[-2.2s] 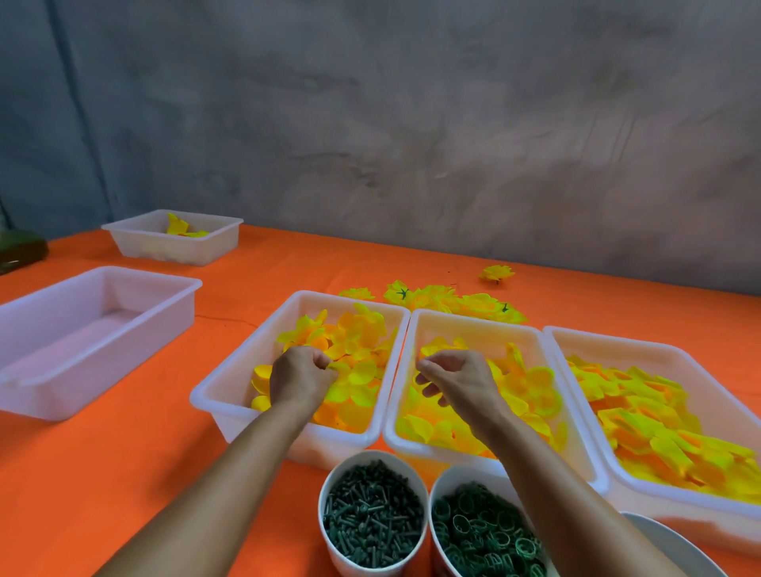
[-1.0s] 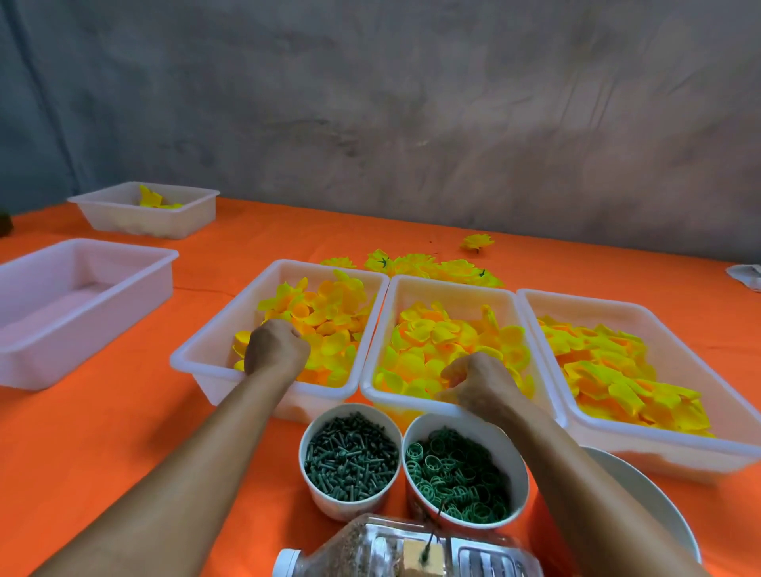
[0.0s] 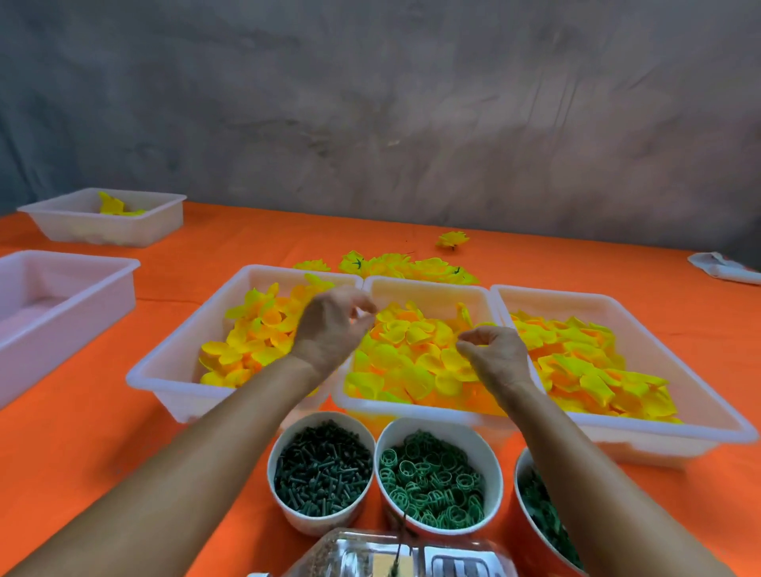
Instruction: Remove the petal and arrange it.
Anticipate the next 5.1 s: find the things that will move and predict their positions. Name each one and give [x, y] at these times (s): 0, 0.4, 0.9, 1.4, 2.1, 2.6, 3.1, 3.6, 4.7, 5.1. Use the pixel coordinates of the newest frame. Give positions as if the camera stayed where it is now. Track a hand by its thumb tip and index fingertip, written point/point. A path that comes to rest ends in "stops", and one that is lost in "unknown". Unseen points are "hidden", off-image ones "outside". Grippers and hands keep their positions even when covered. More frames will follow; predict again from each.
yellow round-lobed fabric petal: hidden [430, 362] [429, 355] [414, 342] [421, 346] [421, 342] [417, 342] [426, 330] [414, 343] [397, 329]
left hand: [369, 315]/[374, 308] [411, 374]/[415, 334] [406, 357]/[403, 351] [398, 336]/[390, 329] [415, 355]/[405, 353] [418, 350]/[404, 353] [411, 339]/[396, 339] [416, 336]/[402, 312] [409, 341]/[406, 337] [390, 319]/[400, 317]
right hand: [459, 343]/[459, 336] [450, 370]/[455, 344] [442, 348]/[446, 334] [434, 333]/[434, 335] [420, 359]/[433, 363] [419, 357]/[428, 364] [426, 350]/[428, 353] [425, 345]/[420, 334] [414, 397]/[422, 388] [412, 368]/[413, 373]

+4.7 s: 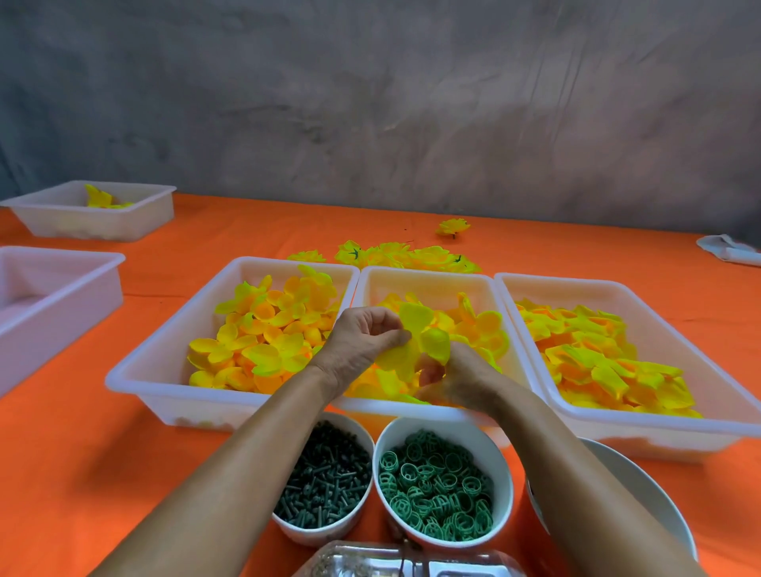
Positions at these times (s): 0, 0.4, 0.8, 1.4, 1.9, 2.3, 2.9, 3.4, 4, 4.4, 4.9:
yellow round-lobed fabric petal: [414, 337] [395, 322] [405, 325] [421, 318] [406, 339] [407, 333] hidden hidden hidden hidden hidden
yellow fabric petal with folded tips: hidden hidden hidden hidden hidden hidden hidden hidden [574, 327] [554, 341] [548, 343]
left hand: [409, 335]/[406, 331] [388, 312]/[398, 309] [396, 322]/[400, 313] [410, 336]/[412, 328] [409, 331]/[396, 337] [410, 349]/[404, 328] [435, 330]/[426, 297] [558, 320]/[548, 323] [546, 345]/[543, 328] [545, 340]/[541, 322] [534, 350]/[549, 320]
right hand: [416, 393]/[423, 384] [413, 363]/[413, 368] [437, 346]/[444, 348] [433, 337]/[430, 331] [416, 353]/[413, 353] [414, 346]/[426, 345] [591, 346]/[588, 344] [589, 374]/[589, 354] [600, 332]/[593, 336] [562, 358]/[576, 363] [563, 335]/[554, 345]

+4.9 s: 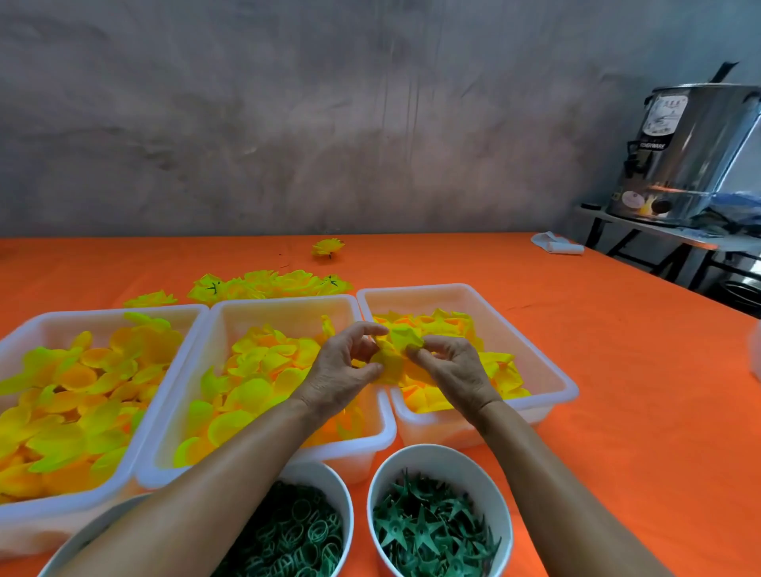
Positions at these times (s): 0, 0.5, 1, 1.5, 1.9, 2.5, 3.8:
yellow fabric petal with folded tips: [394, 356] [396, 342] [386, 334] [388, 333] [401, 342] [402, 343] [402, 360]
yellow fabric petal with folded tips: hidden [436, 327] [464, 320] hidden hidden hidden hidden
left hand: [382, 365]/[391, 333] [376, 354]/[395, 345] [371, 348]/[361, 333] [377, 342]/[379, 327] [386, 346]/[391, 336] [386, 350]/[391, 337] [389, 351]/[387, 344]
right hand: [406, 345]/[400, 356] [435, 324]/[424, 321] [472, 321]/[462, 332] [431, 367]/[437, 374] [437, 348]/[431, 340] [414, 340]/[406, 325] [392, 356]/[403, 353]

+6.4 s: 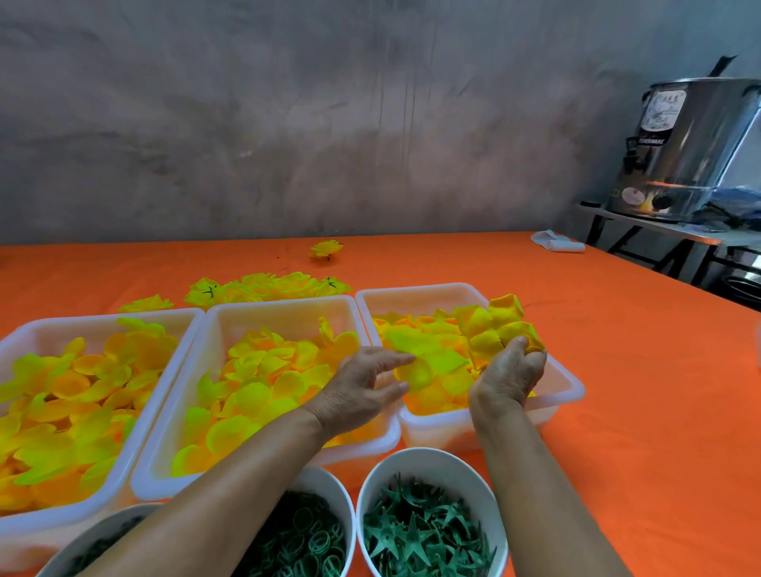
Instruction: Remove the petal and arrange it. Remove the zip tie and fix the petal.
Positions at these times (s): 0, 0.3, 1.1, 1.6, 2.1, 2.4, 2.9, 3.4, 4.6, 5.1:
stack of yellow fabric petals: [498, 330] [470, 323] [404, 348] [408, 356] [413, 342] [429, 336] [454, 334] [465, 337] hidden hidden
left hand: [406, 378]/[415, 351] [406, 370]/[413, 360] [389, 349]/[385, 332] [402, 356]/[404, 335] [376, 337]/[376, 337] [357, 322]/[358, 327] [361, 328]/[363, 328] [396, 353]/[388, 334] [326, 371]/[330, 348] [193, 452]/[206, 434]
right hand: [518, 345]/[506, 340] [486, 321]/[478, 314] [405, 352]/[418, 340] [394, 368]/[417, 355] [417, 328]/[418, 328] [440, 318]/[436, 325] [470, 318]/[475, 318] [485, 332]/[497, 325] [466, 387]/[469, 371] [315, 416]/[314, 413]

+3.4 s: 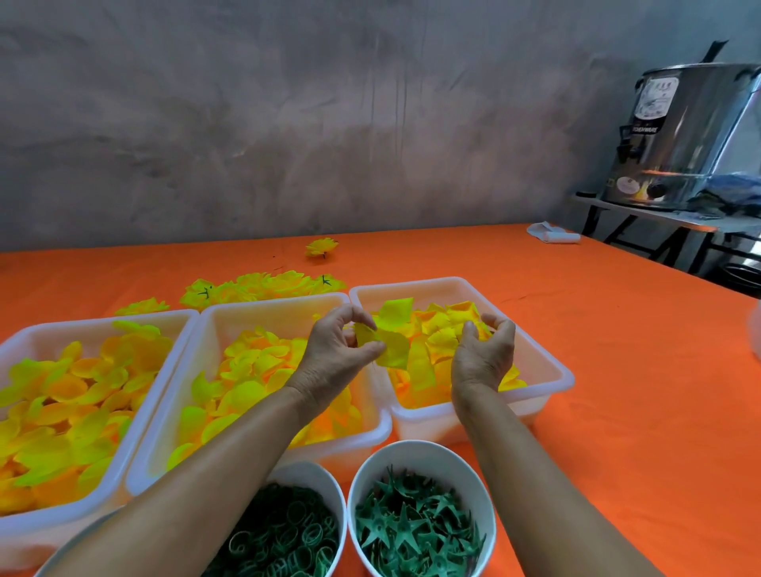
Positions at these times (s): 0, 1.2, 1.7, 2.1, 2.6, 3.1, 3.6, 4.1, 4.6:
small dark green plastic tube: hidden hidden hidden hidden hidden [69, 573] [66, 570] outside outside
left hand: [386, 348]/[377, 330] [315, 368]/[320, 345] [184, 451]/[197, 433] outside/[106, 565] outside/[106, 572] [69, 562]/[55, 567] [87, 542]/[57, 566] outside outside
right hand: [475, 325]/[487, 318] [457, 380]/[461, 364] [304, 412]/[303, 409] [170, 519]/[168, 524] [133, 545]/[135, 546] [119, 553]/[116, 556] outside/[47, 576] outside outside

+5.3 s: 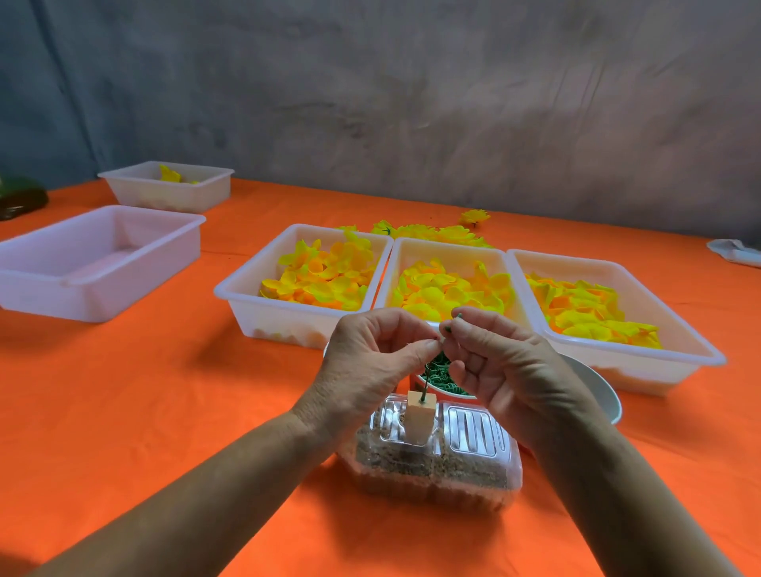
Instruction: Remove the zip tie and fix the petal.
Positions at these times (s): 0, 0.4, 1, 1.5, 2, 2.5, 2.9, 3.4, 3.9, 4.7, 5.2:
small dark green plastic tube: [447, 325] [442, 326] [440, 325] [436, 324] [437, 328] [436, 332] [438, 327] [429, 353] [427, 380] [427, 382] [421, 391]
left hand: [441, 345]/[440, 340] [447, 348]/[444, 340] [448, 348]/[445, 343] [449, 346]/[438, 344] [450, 348]/[440, 347] [451, 347]/[438, 346] [449, 342]/[437, 345] [422, 358]/[427, 353] [432, 377]/[428, 373] [428, 373]/[428, 384] [340, 296]/[336, 301]
right hand: [454, 333]/[451, 316] [445, 334]/[440, 317] [434, 336]/[433, 318] [439, 336]/[434, 322] [442, 337]/[434, 324] [444, 336]/[441, 324] [427, 333]/[435, 321] [425, 354]/[424, 343] [414, 384]/[418, 377] [419, 385]/[417, 384] [420, 393]/[422, 390]

